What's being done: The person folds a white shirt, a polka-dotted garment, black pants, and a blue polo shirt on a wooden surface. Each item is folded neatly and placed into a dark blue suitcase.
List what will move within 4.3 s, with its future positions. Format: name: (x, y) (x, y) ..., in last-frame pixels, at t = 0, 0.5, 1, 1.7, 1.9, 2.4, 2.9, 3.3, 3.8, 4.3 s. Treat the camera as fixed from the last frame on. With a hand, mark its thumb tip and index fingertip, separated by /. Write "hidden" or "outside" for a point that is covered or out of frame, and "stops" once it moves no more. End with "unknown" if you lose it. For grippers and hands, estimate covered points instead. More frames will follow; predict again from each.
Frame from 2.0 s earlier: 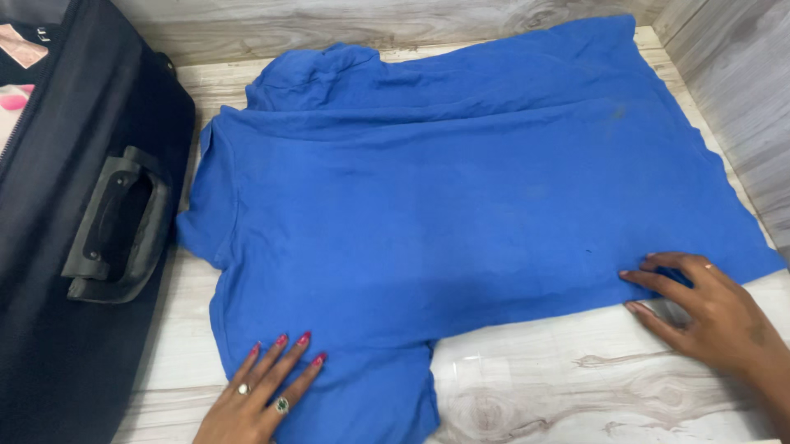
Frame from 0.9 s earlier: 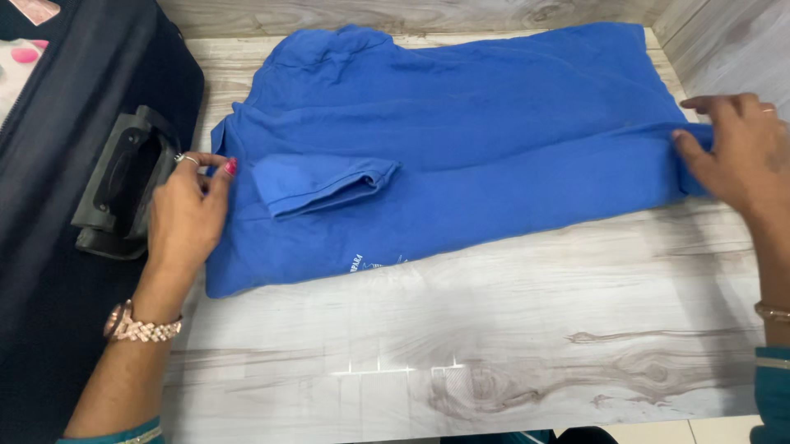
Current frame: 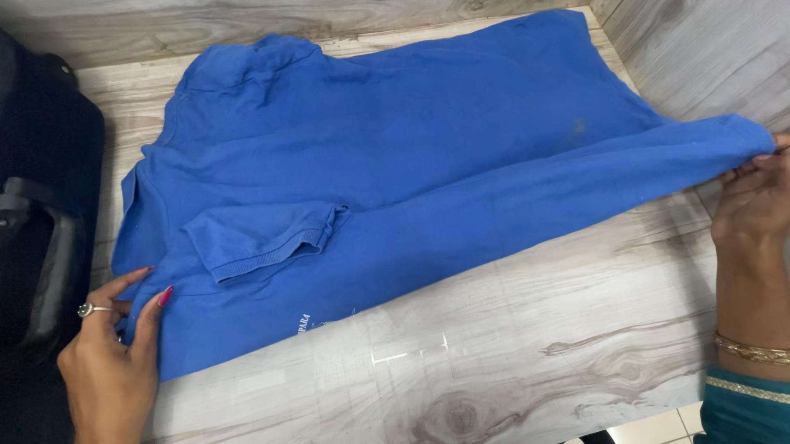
blue polo shirt: (389, 179) (392, 187) (404, 206) (410, 192) (410, 192) (410, 192) (418, 196) (416, 181) (410, 225) (405, 227)
left hand: (158, 298)/(132, 279) (173, 298)/(144, 265) (164, 312)/(154, 281) (314, 227)/(317, 177) (316, 186)/(314, 135) (276, 86)/(252, 28) (262, 37)/(239, 68) outside (186, 161)/(157, 171) (171, 212)/(140, 172)
right hand: (770, 158)/(767, 162) (660, 192)/(683, 158) (716, 199)/(723, 176) (491, 196)/(489, 173) (497, 134)/(499, 99) (537, 44)/(521, 14) (583, 55)/(581, 29) (619, 21)/(633, 7) (640, 147)/(640, 109) (660, 131)/(654, 132)

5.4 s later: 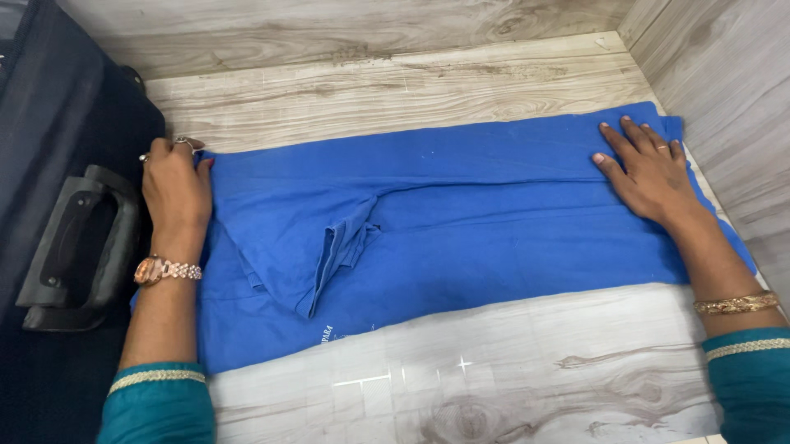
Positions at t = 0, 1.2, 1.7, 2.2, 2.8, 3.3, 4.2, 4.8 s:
blue polo shirt: (432, 228) (419, 250) (440, 219) (428, 227) (429, 225) (448, 216) (447, 231) (418, 228)
left hand: (207, 157)/(197, 146) (252, 269)/(246, 232) (232, 266)/(230, 238) (241, 287)/(259, 243) (254, 264)/(240, 234) (237, 229)/(220, 208) (415, 224)/(404, 156) (621, 199)/(607, 151)
right hand: (600, 160)/(609, 129) (360, 166)/(366, 150) (325, 233)/(299, 223) (338, 311)/(301, 286) (320, 290)/(291, 251) (350, 200)/(319, 162) (613, 218)/(640, 155) (663, 177)/(697, 175)

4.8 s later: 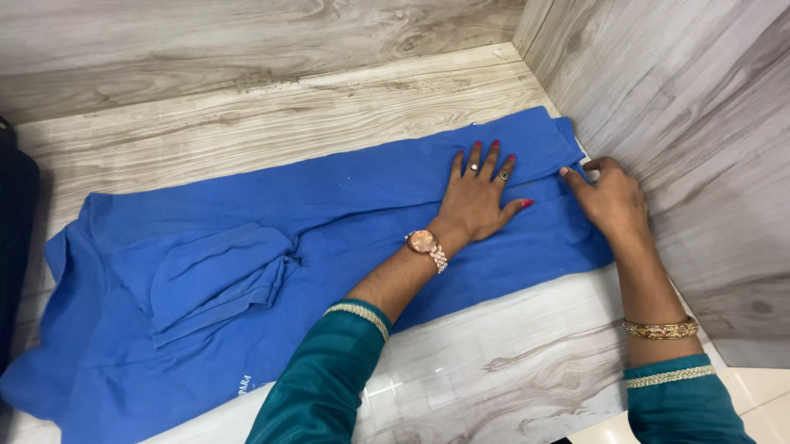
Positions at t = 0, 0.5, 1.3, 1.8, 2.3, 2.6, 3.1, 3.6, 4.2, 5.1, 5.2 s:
blue polo shirt: (339, 247) (338, 260) (284, 265) (291, 270) (296, 271) (294, 276) (364, 264) (381, 274) (352, 278) (363, 229) (365, 125)
left hand: (528, 198)/(512, 153) (520, 224)/(497, 177) (417, 188)/(402, 150) (428, 244)/(436, 216) (421, 242)/(429, 228) (412, 260)/(424, 245) (494, 323)/(483, 247) (241, 279)/(251, 250) (215, 232)/(192, 199) (312, 177)/(288, 144) (262, 100)/(227, 57)
right hand: (564, 173)/(595, 168) (573, 160)/(592, 154) (493, 208)/(512, 181) (489, 201)/(503, 181) (490, 201)/(500, 189) (492, 202)/(503, 190) (553, 186)/(551, 184) (375, 167)/(376, 98) (448, 259)/(473, 212) (445, 217)/(439, 188) (462, 151)/(457, 109)

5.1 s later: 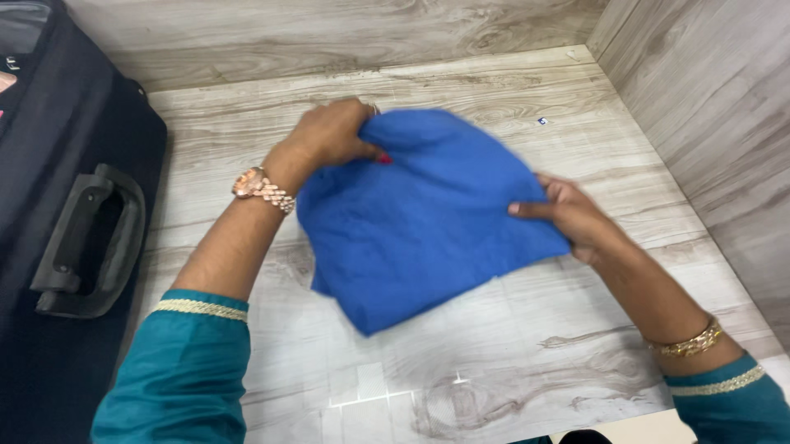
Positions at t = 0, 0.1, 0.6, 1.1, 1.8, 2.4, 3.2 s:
blue polo shirt: (426, 216) (445, 114) (402, 299) (408, 295) stops
left hand: (386, 162)/(366, 131) (358, 86)/(334, 47) (263, 288)/(295, 279) (305, 211)/(284, 215) (326, 214)/(319, 197) (305, 181)/(304, 167) (317, 194)/(310, 183)
right hand: (511, 206)/(504, 181) (539, 141)/(538, 101) (506, 385)/(476, 356) (397, 174)/(401, 163) (474, 183)/(458, 174) (465, 159)/(453, 172) (442, 187)/(429, 170)

